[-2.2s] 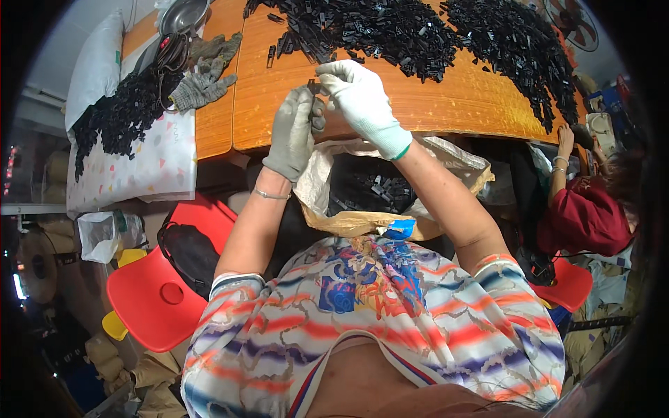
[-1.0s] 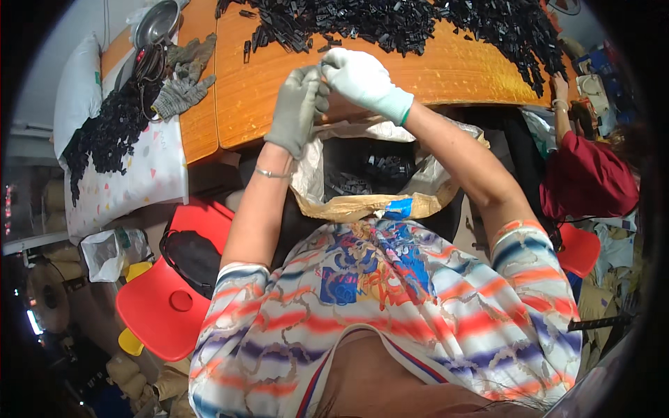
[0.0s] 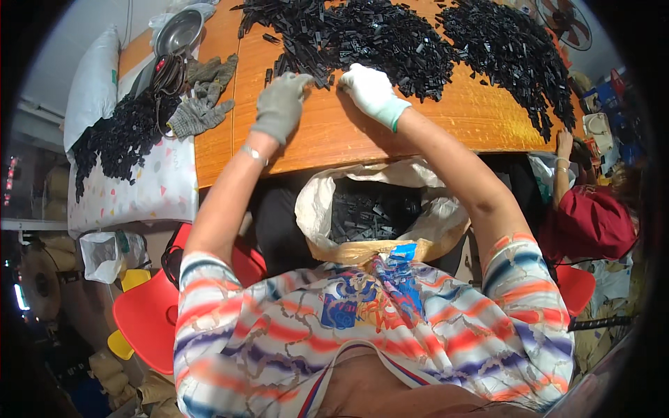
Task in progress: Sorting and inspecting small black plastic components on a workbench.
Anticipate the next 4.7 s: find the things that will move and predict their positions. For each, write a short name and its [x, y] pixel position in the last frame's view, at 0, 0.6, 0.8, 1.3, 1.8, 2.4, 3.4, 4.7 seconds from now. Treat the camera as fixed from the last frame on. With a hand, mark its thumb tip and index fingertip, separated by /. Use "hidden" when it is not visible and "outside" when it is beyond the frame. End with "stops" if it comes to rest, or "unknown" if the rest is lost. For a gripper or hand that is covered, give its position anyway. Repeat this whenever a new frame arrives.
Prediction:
black plastic clip: hidden [308, 89] [309, 88] [327, 95] [321, 87] [324, 95] [347, 126] hidden
left hand: [306, 91]/[310, 82] [299, 86]/[300, 81] [302, 90]/[298, 86] [335, 104]/[336, 94] [313, 95]/[322, 90] [320, 103]/[327, 101] [341, 128]/[352, 138] [311, 92]/[297, 86]
right hand: [348, 86]/[345, 83] [353, 97]/[352, 101] [350, 106]/[351, 106] [335, 93]/[333, 93] [333, 84]/[328, 76] [329, 98]/[331, 91] [356, 124]/[348, 127] [328, 89]/[336, 93]

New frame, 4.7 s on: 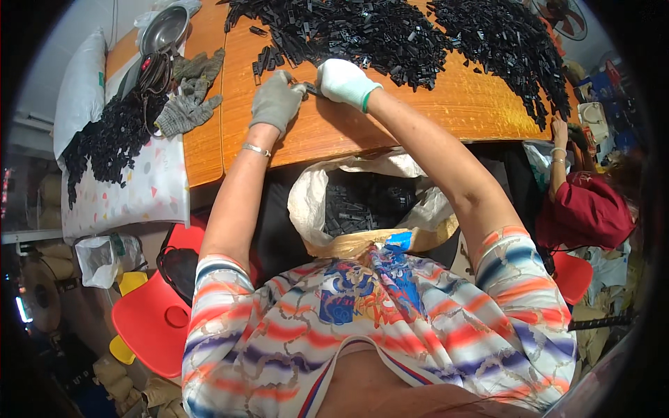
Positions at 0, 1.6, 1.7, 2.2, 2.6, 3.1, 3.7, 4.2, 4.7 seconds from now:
black plastic clip: hidden [292, 86] [294, 87] [307, 91] [311, 97] [330, 108] [353, 124] hidden hidden
black plastic clip: [311, 89] [324, 99] [324, 99] [324, 99] [324, 99] [324, 99] [324, 99] [324, 99] [327, 110]
left hand: [300, 85]/[285, 79] [295, 93]/[296, 89] [291, 93]/[300, 90] [305, 100]/[311, 96] [310, 102]/[315, 98] [321, 92]/[329, 98] [342, 125]/[349, 132] [346, 166]/[348, 154] [319, 109]/[319, 105]
right hand: [317, 82]/[326, 85] [334, 90]/[335, 87] [337, 84]/[343, 79] [316, 83]/[314, 79] [318, 97]/[318, 88] [329, 99]/[333, 94] [362, 111]/[351, 114] [359, 103]/[363, 103] [352, 72]/[353, 70]

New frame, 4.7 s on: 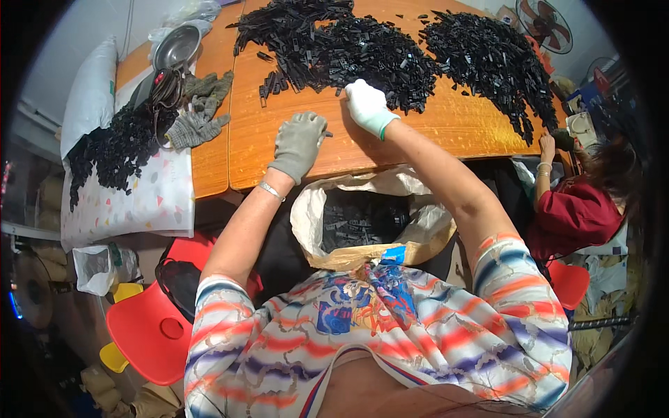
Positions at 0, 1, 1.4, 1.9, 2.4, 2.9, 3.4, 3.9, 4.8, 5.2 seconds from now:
black plastic clip: [326, 133] [315, 121] [319, 121] [321, 126] [333, 133] [346, 140] [332, 139] [352, 164] hidden hidden
black plastic clip: hidden hidden hidden hidden hidden hidden hidden hidden [265, 92] [275, 116]
left hand: [318, 132]/[319, 128] [316, 126]/[320, 123] [322, 127]/[324, 123] [318, 130]/[323, 129] [328, 130]/[328, 145] [333, 134]/[345, 142] [320, 133]/[327, 144] [343, 166]/[356, 175] [266, 95]/[262, 88] [266, 113]/[273, 100]
right hand: [349, 98]/[350, 95] [331, 107]/[328, 117] [328, 104]/[325, 112] [327, 127]/[329, 118] [333, 132]/[339, 132] [358, 138]/[362, 141] [349, 136]/[345, 135] [353, 169]/[356, 172] [337, 83]/[337, 87] [332, 89]/[337, 93]

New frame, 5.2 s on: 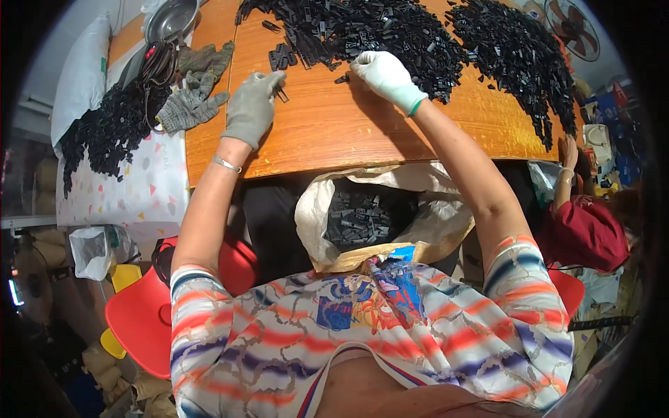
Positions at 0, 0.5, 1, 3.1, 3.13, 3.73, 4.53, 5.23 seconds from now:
black plastic clip: [281, 94] [295, 80] [303, 99] [359, 136] [359, 140] [354, 156] hidden hidden
left hand: [270, 91]/[279, 76] [283, 88]/[283, 84] [301, 103]/[309, 99] [352, 144]/[360, 152] [353, 143]/[361, 152] [336, 158]/[361, 158] [355, 213]/[358, 192] [276, 81]/[282, 68]
right hand: [348, 67]/[353, 72] [341, 86]/[347, 80] [332, 90]/[329, 90] [366, 137]/[357, 137] [367, 140]/[359, 141] [368, 142]/[364, 149] [353, 103]/[354, 102] [344, 77]/[343, 78]

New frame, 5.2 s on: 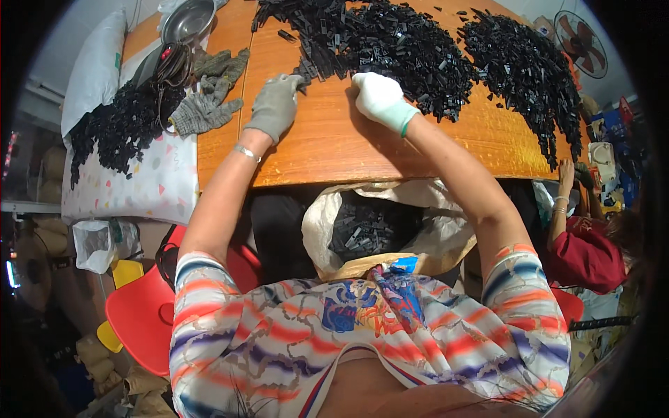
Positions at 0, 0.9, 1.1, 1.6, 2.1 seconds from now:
black plastic clip: hidden [322, 98] [322, 98] [317, 111] [329, 126]
left hand: [289, 90]/[296, 77] [313, 106]/[311, 97] [315, 105]/[310, 96] [313, 118]/[323, 111] [320, 133]/[334, 138]
right hand: [357, 90]/[355, 91] [380, 122]/[375, 118] [377, 126]/[371, 121] [355, 116]/[351, 110] [341, 120]/[336, 106]

